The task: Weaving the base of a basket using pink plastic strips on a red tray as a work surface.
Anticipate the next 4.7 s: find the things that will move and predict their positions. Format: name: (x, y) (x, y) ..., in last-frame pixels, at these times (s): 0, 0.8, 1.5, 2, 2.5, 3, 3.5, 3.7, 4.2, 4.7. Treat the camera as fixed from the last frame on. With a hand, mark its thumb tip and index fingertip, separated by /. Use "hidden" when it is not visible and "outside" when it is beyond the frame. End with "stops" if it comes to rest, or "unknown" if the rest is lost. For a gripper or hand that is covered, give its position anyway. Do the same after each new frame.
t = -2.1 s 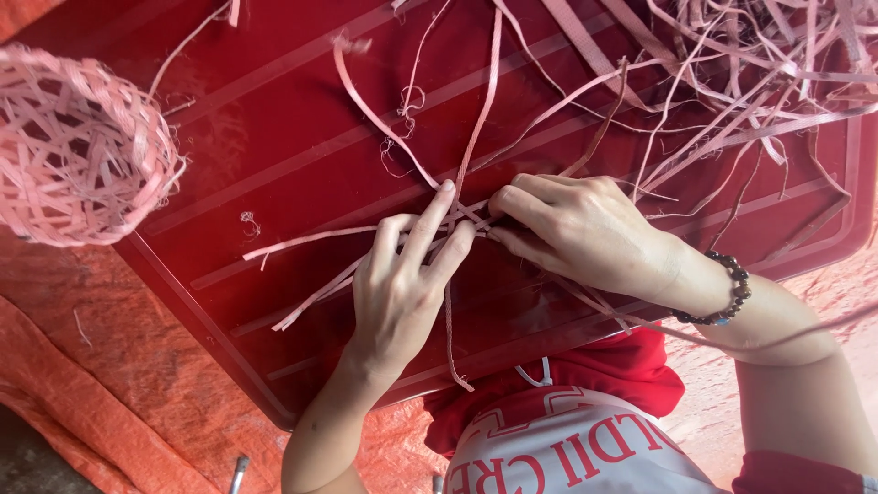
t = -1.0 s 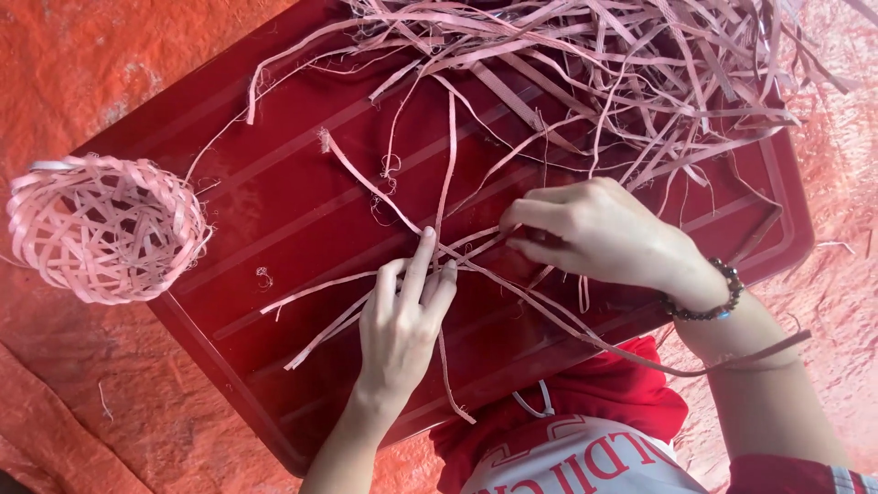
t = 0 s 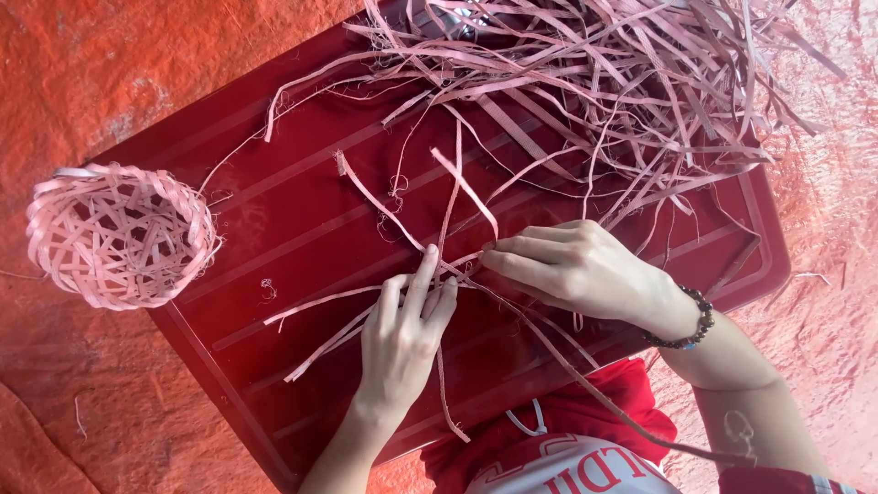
star-shaped weave of pink strips: (450, 270) (443, 276) (440, 274) (439, 286) (432, 304) (433, 297) (433, 294) (430, 295) stops
left hand: (419, 291)/(446, 284) (436, 288)/(430, 266) (427, 291)/(431, 287) (419, 313)/(436, 304) (415, 347)/(430, 318) (391, 351)/(426, 308) (421, 328)/(431, 309) (418, 328)/(429, 307) (399, 327)/(423, 303) (399, 330)/(419, 307)
right hand: (502, 276)/(488, 253) (491, 311)/(500, 284) (501, 290)/(514, 289) (500, 282)/(512, 295) (486, 293)/(481, 311) (497, 283)/(478, 292) (495, 276)/(495, 279) (515, 267)/(504, 264) (609, 184)/(564, 200) (479, 365)/(470, 348)

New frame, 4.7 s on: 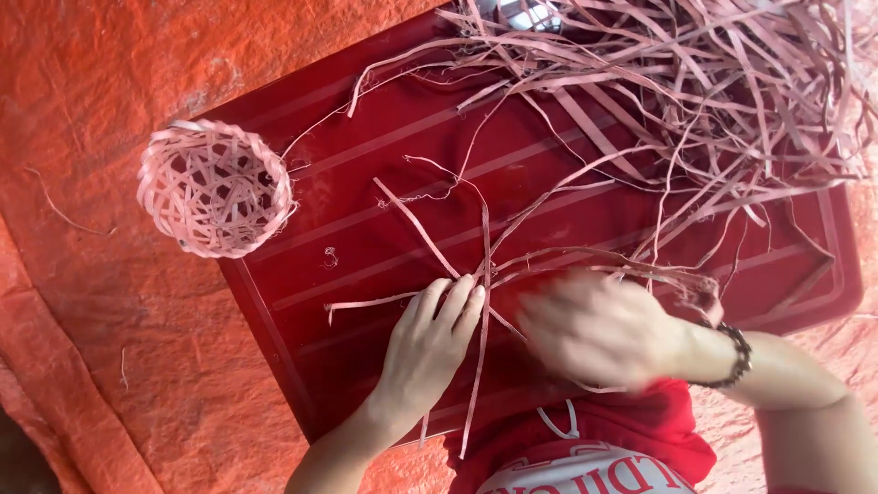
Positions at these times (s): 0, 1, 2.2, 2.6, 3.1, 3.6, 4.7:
left hand: (451, 309)/(475, 288) (450, 310)/(474, 292) (466, 313)/(478, 302) (462, 313)/(476, 303) (466, 310)/(472, 291) (473, 314)/(471, 304) (490, 327)/(475, 300)
right hand: (540, 343)/(534, 325) (512, 262)/(521, 256) (461, 252)/(469, 241) (488, 249)/(496, 240) (498, 288)/(493, 267) (504, 284)/(499, 271) (490, 304)/(496, 284)

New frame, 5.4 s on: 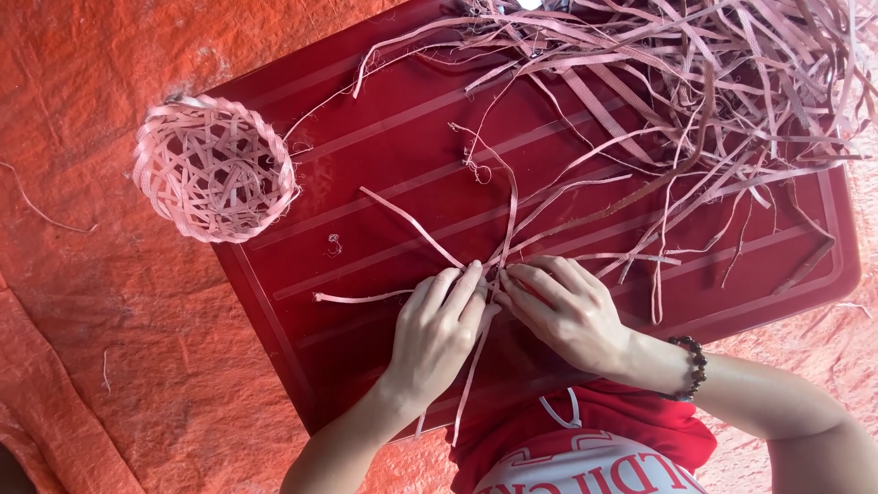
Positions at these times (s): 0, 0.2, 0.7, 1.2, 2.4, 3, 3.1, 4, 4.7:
star-shaped weave of pink strips: (491, 277) (491, 277) (493, 276) (494, 277) (500, 271) (502, 272) stops
left hand: (483, 300)/(478, 294) (480, 295)/(480, 291) (478, 295)/(480, 290) (479, 289)/(483, 284) (487, 301)/(495, 254) (498, 305)/(492, 265) (488, 301)/(491, 266) (482, 307)/(501, 289) (486, 313)/(500, 288)
right hand: (504, 290)/(507, 284) (505, 289)/(506, 287) (505, 288)/(504, 282) (506, 288)/(504, 276) (514, 288)/(508, 278) (512, 289)/(510, 277) (507, 291)/(511, 275) (518, 294)/(520, 270) (524, 297)/(520, 272)

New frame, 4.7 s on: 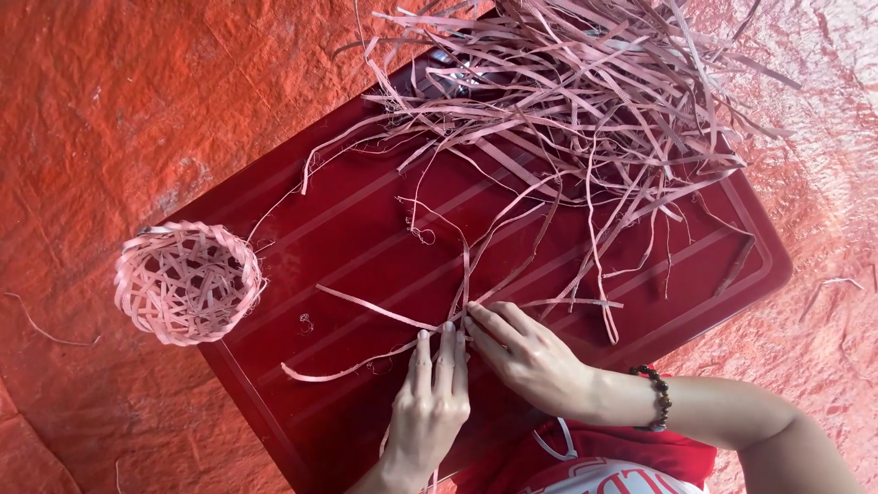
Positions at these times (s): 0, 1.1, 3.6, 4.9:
left hand: (450, 363)/(458, 337) (459, 366)/(457, 337) (443, 366)/(454, 334) (418, 372)/(452, 331)
right hand: (475, 343)/(468, 320) (591, 221)/(613, 219) (726, 277)/(705, 200) (538, 310)/(532, 328)

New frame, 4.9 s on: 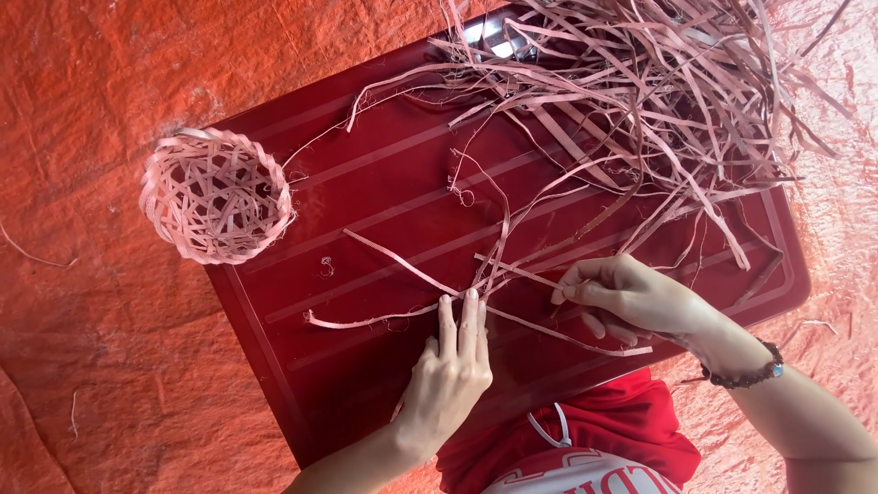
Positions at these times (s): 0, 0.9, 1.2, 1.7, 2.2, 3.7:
single pink plastic strip: (576, 292) (557, 300) (526, 290) (496, 279) (482, 275) (473, 279)
left hand: (437, 337)/(479, 301) (439, 334)/(478, 299) (446, 337)/(479, 300) (441, 340)/(478, 302) (451, 338)/(478, 302) (461, 333)/(473, 307)
right hand: (570, 292)/(559, 310) (592, 322)/(582, 322) (561, 311)/(564, 319) (521, 291)/(537, 301) (519, 298)/(532, 303) (509, 297)/(514, 302)

